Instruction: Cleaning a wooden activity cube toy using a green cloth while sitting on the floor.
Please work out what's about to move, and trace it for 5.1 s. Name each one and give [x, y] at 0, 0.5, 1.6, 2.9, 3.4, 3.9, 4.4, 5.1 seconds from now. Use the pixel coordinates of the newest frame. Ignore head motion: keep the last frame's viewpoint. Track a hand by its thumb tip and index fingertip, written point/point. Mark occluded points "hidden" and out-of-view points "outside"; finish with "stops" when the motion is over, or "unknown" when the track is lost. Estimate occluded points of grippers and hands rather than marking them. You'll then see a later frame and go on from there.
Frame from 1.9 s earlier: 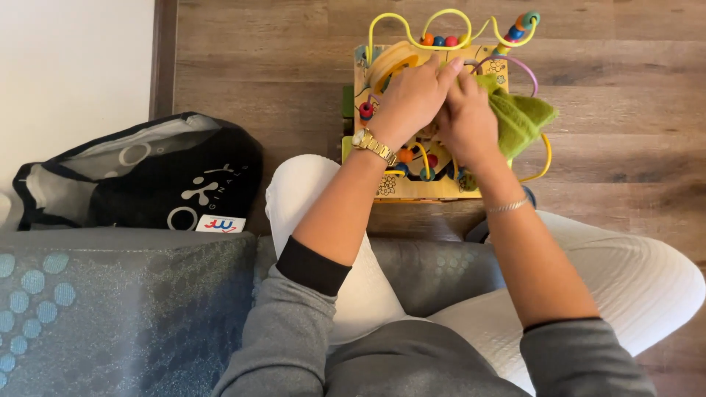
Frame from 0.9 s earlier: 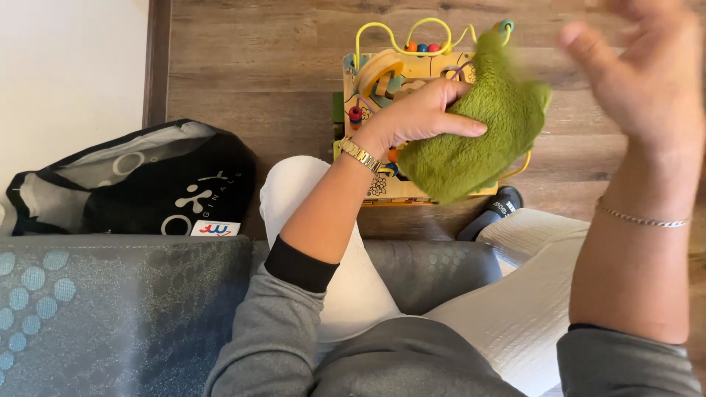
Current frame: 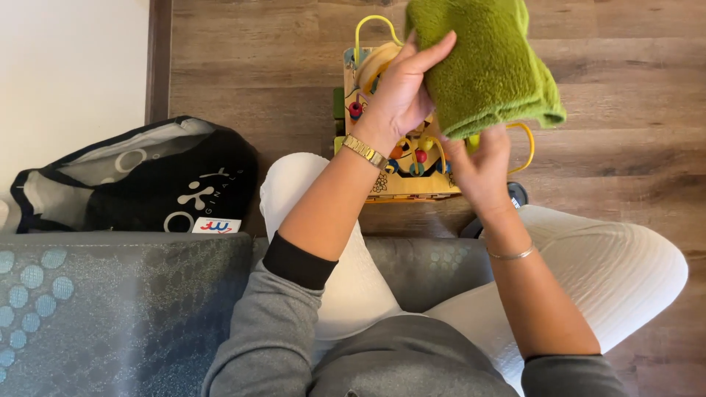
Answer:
green cloth: [485, 64] [488, 73] [552, 85] [449, 117] [488, 107] [480, 93] [520, 128] [469, 186]
left hand: [453, 41]/[451, 14] [342, 28]/[406, 20] [500, 87]/[519, 62] [439, 48]/[439, 47] [447, 92]/[443, 75] [446, 95]/[444, 81] [442, 93]/[440, 85] [444, 92]/[443, 72]
right hand: [450, 131]/[456, 121] [535, 92]/[542, 67] [562, 99]/[563, 65] [456, 141]/[448, 94] [462, 143]/[470, 102] [485, 114]/[493, 86] [527, 161]/[536, 139] [480, 202]/[471, 179]

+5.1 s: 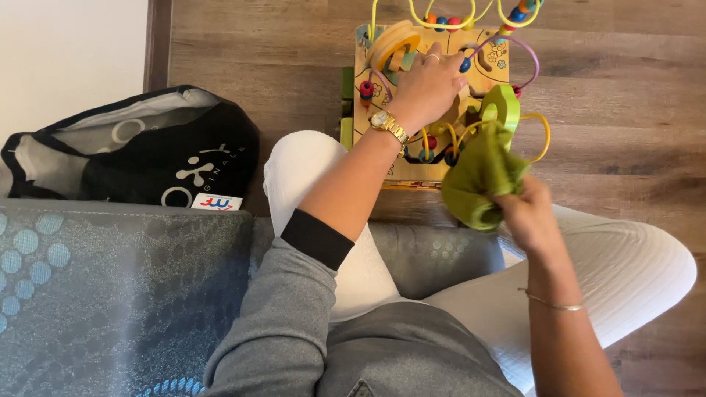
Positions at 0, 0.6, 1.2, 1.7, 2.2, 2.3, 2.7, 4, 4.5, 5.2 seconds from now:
green cloth: [481, 176] [435, 150] [435, 91] [416, 143] [438, 68] [427, 62] [422, 64] [386, 90] [394, 152] [482, 149]
left hand: [462, 77]/[462, 56] [468, 43]/[437, 82] [445, 3]/[417, 39] [459, 56]/[431, 72] [408, 45]/[384, 77] [407, 42]/[384, 75] [396, 47]/[378, 77] [391, 10]/[385, 14] [412, 56]/[399, 56] [434, 92]/[428, 48]
right hand: [492, 194]/[484, 170] [447, 180]/[443, 152] [439, 137]/[451, 98] [447, 181]/[420, 139] [448, 111]/[428, 85] [432, 105]/[422, 80] [419, 96]/[406, 86] [392, 99]/[377, 74] [403, 190]/[383, 168] [487, 191]/[500, 152]

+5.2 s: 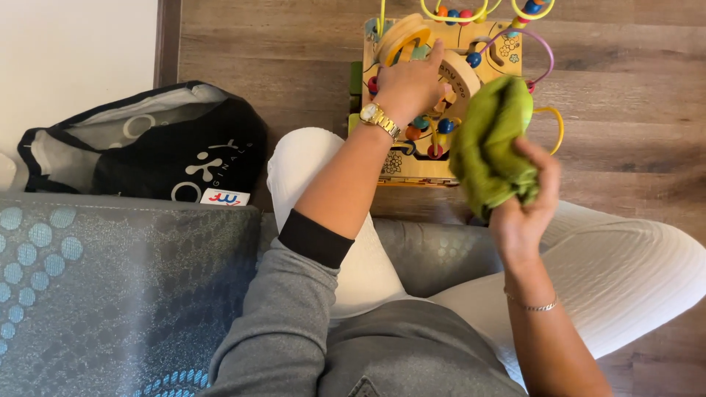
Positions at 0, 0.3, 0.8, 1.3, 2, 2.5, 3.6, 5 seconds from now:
green cloth: [494, 143] [448, 136] [523, 129] [481, 153] [499, 67] [521, 108] hidden [409, 176]
left hand: [445, 85]/[440, 39] [424, 83]/[440, 40] [445, 86]/[439, 41] [443, 86]/[442, 38] [447, 90]/[441, 40] [448, 92]/[444, 43] [461, 85]/[470, 57] [459, 94]/[470, 57]
right hand: [499, 187]/[512, 147] [465, 182]/[457, 138] [542, 185]/[532, 134] [497, 184]/[485, 150] [500, 89]/[503, 75] [500, 150]/[492, 126] [396, 166]/[397, 162] [411, 199]/[396, 172]

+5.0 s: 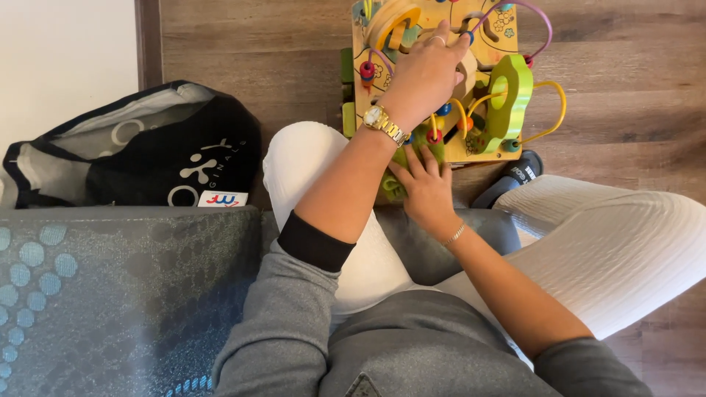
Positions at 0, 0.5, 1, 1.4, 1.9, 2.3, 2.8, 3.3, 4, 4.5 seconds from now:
green cloth: [410, 165] [392, 165] [420, 163] [390, 166] [411, 167] [361, 108] [441, 165] [513, 96] [501, 46] [500, 44]
left hand: [458, 76]/[466, 36] [454, 78]/[465, 37] [456, 80]/[465, 36] [452, 79]/[464, 38] [456, 79]/[466, 36] [453, 79]/[464, 37] [458, 80]/[469, 36] [459, 80]/[470, 37] [617, 220]/[647, 243] outside
right hand: [414, 188]/[397, 162] [407, 164]/[404, 155] [423, 186]/[408, 157] [410, 166]/[407, 163] [409, 193]/[394, 168] [393, 159]/[394, 164] [456, 198]/[436, 166] [500, 143]/[499, 99] [487, 81]/[504, 59] [490, 77]/[507, 60]

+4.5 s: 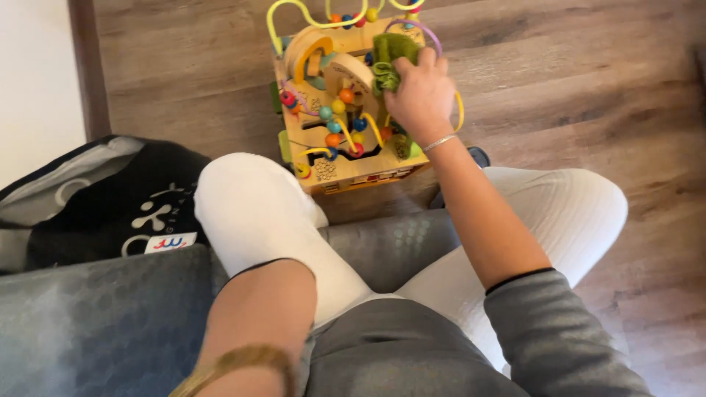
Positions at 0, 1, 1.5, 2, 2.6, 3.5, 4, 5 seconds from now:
green cloth: [393, 57] [391, 59] [412, 105] [396, 70] [413, 115] [435, 74] [444, 91] [414, 88]
left hand: [547, 189]/[587, 162] [364, 104]/[363, 55] [369, 104]/[363, 54] [371, 106]/[364, 58] [369, 108]/[365, 61] [371, 110]/[365, 62] [371, 111]/[364, 63] [365, 105]/[366, 63]
right hand: [392, 87]/[403, 70] [397, 90]/[397, 70] [405, 151]/[399, 121] [401, 110]/[401, 88] [422, 153]/[412, 124] [428, 78]/[444, 80] [443, 129]/[450, 92] [398, 136]/[393, 110]

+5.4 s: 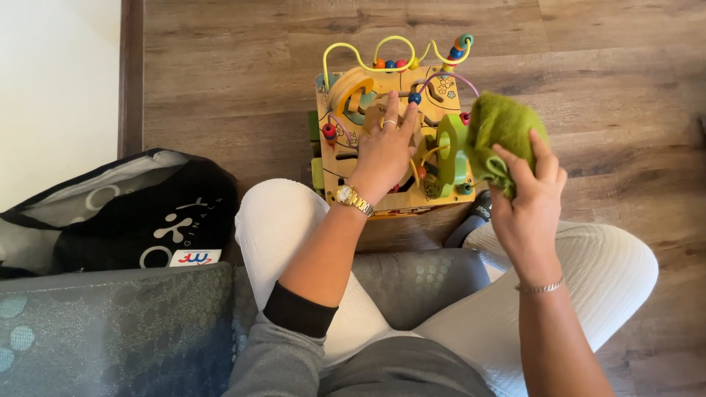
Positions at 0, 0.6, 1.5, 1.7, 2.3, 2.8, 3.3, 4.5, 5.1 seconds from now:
green cloth: [503, 137] [475, 128] [487, 155] [484, 179] [392, 199] [452, 158] [436, 135] [468, 197] [429, 218]
wooden activity cube toy: [393, 140] [393, 140] [399, 139] [410, 145] [408, 141] [405, 146] stops
left hand: [412, 148]/[413, 107] [420, 149]/[410, 103] [429, 131]/[397, 111] [431, 126]/[408, 105] [426, 112]/[409, 91] [421, 164]/[417, 154] [415, 163]/[411, 158] [427, 166]/[426, 150] [419, 165]/[427, 142]
right hand: [483, 182]/[492, 150] [469, 125]/[478, 129] [480, 151]/[485, 151] [480, 169]/[485, 164] [391, 200]/[405, 180] [442, 193]/[454, 157] [436, 145]/[439, 136] [475, 196]/[475, 176] [430, 227]/[451, 203]

